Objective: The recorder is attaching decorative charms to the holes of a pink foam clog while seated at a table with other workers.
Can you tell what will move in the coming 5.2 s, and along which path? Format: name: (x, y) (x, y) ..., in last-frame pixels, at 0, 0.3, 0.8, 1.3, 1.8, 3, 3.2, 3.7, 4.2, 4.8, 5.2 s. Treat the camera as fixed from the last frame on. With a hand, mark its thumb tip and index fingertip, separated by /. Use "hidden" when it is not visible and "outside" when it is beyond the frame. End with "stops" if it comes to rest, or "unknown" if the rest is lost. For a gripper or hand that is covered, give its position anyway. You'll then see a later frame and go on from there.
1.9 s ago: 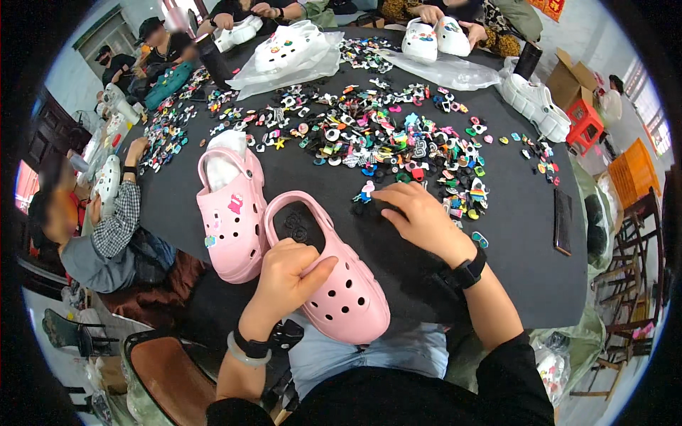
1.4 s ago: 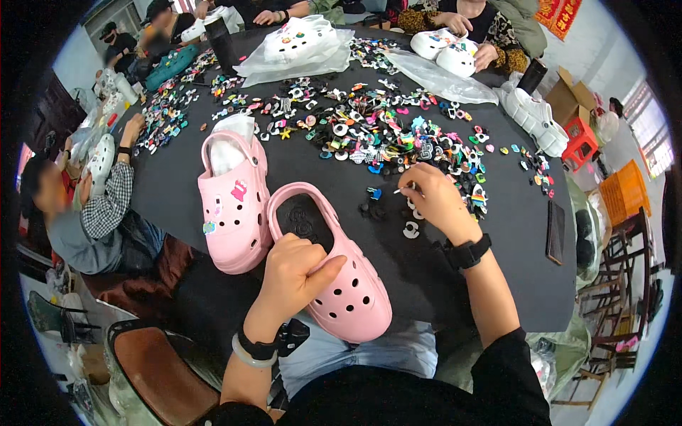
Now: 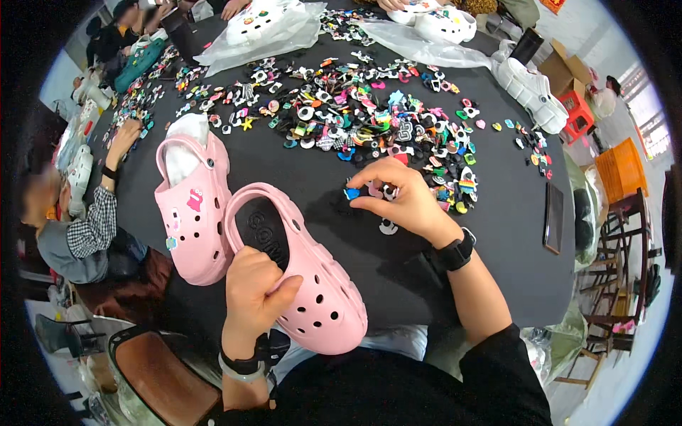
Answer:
pink foam clog without charms: (300, 272) (303, 271) (303, 271) (300, 268) (300, 265) (282, 266) (282, 266) (288, 266) stops
small blue charm: (352, 194) (369, 172) (351, 190) stops
blue and pink lettered charm: hidden hidden hidden (391, 177) (418, 161) (377, 169) (372, 175) stops
blue controller-shaped charm: (345, 154) (345, 154) (345, 154) (345, 154) (345, 154) (345, 154) (345, 154) (351, 156) (332, 174) stops
left hand: (303, 279)/(272, 292) (301, 265)/(274, 283) (294, 260)/(273, 284) (294, 279)/(270, 295) (295, 282)/(270, 296) (321, 272)/(287, 291) (321, 274)/(287, 292) (318, 277)/(281, 295) stops
right hand: (359, 204)/(357, 188) (372, 185)/(371, 170) (402, 158)/(397, 147) (403, 182)/(399, 169) (415, 164)/(404, 149) (395, 162)/(385, 153) (386, 152)/(375, 141) (366, 156)/(363, 146) (345, 173)/(343, 168) (336, 143)/(329, 135) (338, 128)/(326, 107)

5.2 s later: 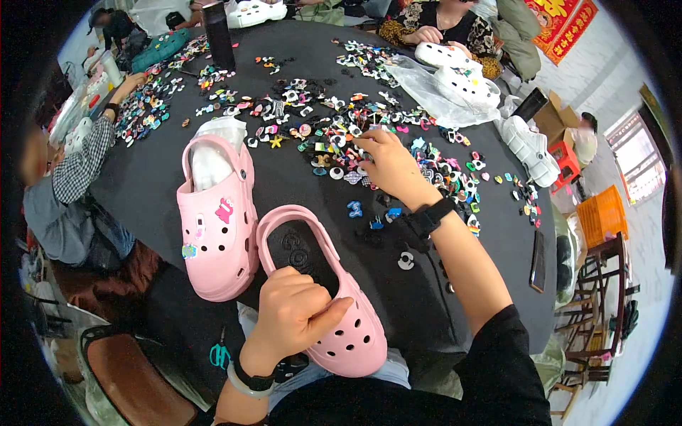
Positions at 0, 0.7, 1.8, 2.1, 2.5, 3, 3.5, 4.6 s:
left hand: (347, 302)/(309, 316) (346, 304)/(308, 318) (330, 307)/(301, 320) (327, 309)/(298, 320) (325, 310)/(296, 319) (324, 309)/(296, 317) (321, 310)/(296, 316) (317, 307)/(292, 315)
right hand: (364, 164)/(356, 142) (413, 185)/(406, 167) (423, 195)/(419, 173) (423, 178)/(419, 161) (415, 205)/(402, 188) (417, 200)/(405, 183) (454, 196)/(444, 195) (443, 192)/(441, 180)

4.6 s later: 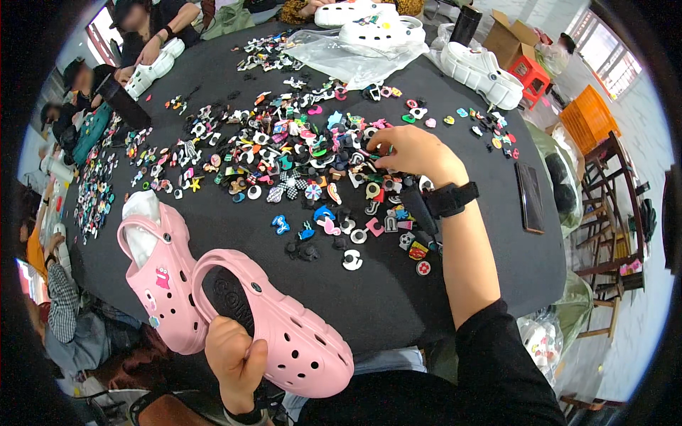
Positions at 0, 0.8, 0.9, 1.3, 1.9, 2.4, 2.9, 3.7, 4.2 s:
right hand: (383, 161)/(377, 148) (360, 158)/(356, 147) (360, 161)/(358, 152) (389, 133)/(388, 126) (391, 136)/(389, 127) (334, 177)/(317, 159) (380, 151)/(370, 135) (407, 133)/(396, 119) (355, 186)/(339, 152)

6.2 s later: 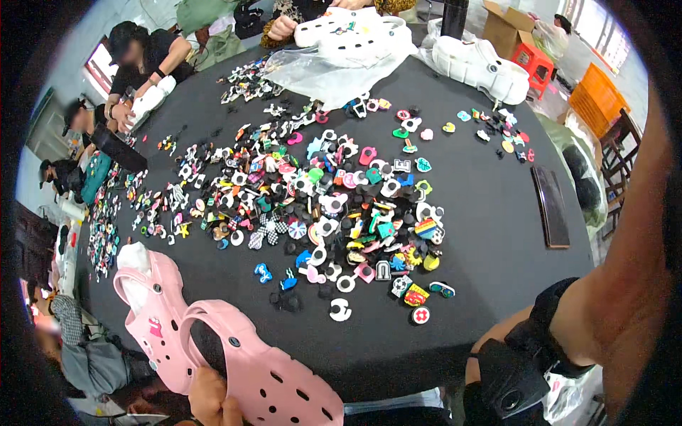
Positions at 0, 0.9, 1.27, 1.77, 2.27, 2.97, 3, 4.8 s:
pink foam clog without charms: (261, 373) (262, 375) (256, 376) (247, 381) (247, 381) (242, 382) (243, 381) (260, 374)
teal shirt charm: (385, 228) (385, 228) (385, 225) (386, 159) (383, 168) (236, 269) (235, 270) (216, 275)
left hand: (230, 394)/(228, 384) (252, 387)/(235, 400) (258, 388)/(240, 401) (267, 388)/(245, 403) (269, 387)/(251, 400) (272, 389)/(252, 400) (273, 389)/(253, 400) (259, 394)/(236, 405)

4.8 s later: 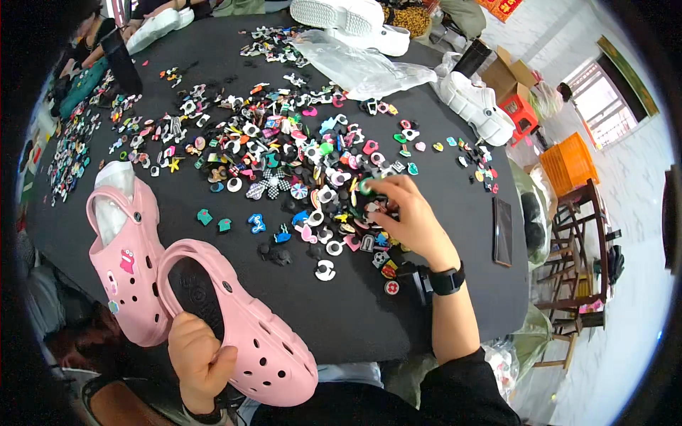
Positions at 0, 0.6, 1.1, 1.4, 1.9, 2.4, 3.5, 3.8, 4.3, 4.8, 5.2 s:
green and white oval charm: (364, 186) (376, 198) (415, 199) (426, 199) (442, 198) hidden (445, 203) stops
pink multicolored van charm: hidden hidden hidden hidden hidden hidden hidden hidden (377, 201) (397, 181) (432, 179)
left hand: (238, 347)/(210, 360) (235, 347)/(210, 359) (233, 347)/(208, 358) (231, 349)/(208, 357) (223, 345)/(204, 352) (225, 342)/(203, 352) (220, 347)/(203, 347) (223, 347)/(205, 346) (226, 345)/(203, 354) (228, 348)/(205, 354) (224, 341)/(202, 351)
right hand: (374, 215)/(370, 196) (383, 197)/(384, 187) (428, 191)/(423, 183) (434, 202)/(431, 194) (444, 199)/(440, 192) (403, 203)/(403, 178) (403, 221)/(388, 220) (395, 207)/(387, 201) (382, 212)/(378, 196) (409, 196)/(402, 175) (438, 190)/(437, 175)

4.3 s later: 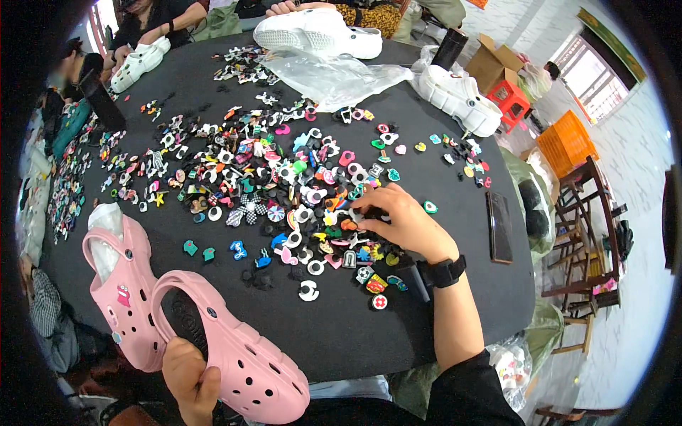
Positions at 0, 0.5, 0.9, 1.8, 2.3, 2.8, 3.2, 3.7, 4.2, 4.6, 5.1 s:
pink multicolored van charm: (357, 214) (376, 191) (418, 182) stops
rainbow striped charm: hidden hidden (413, 227) (412, 227) (412, 228) (436, 226) (424, 232) (424, 232) (424, 232) hidden hidden
small white and green charm: hidden hidden hidden hidden hidden hidden hidden (383, 269) (383, 269) (382, 269) (388, 242)
left hand: (218, 368)/(200, 376) (221, 370)/(201, 377) (218, 365)/(199, 374) (207, 362)/(193, 371) (201, 362)/(192, 366) (204, 363)/(192, 369) stops
right hand: (364, 225)/(357, 208) (392, 204)/(381, 183) (426, 192)/(423, 176) (418, 238)/(420, 218) (422, 231)/(419, 219) (442, 225)/(438, 218) (432, 226)/(429, 218) (433, 217)/(435, 210) (422, 223)/(424, 216) (394, 275)/(387, 262) (393, 238)/(384, 233)

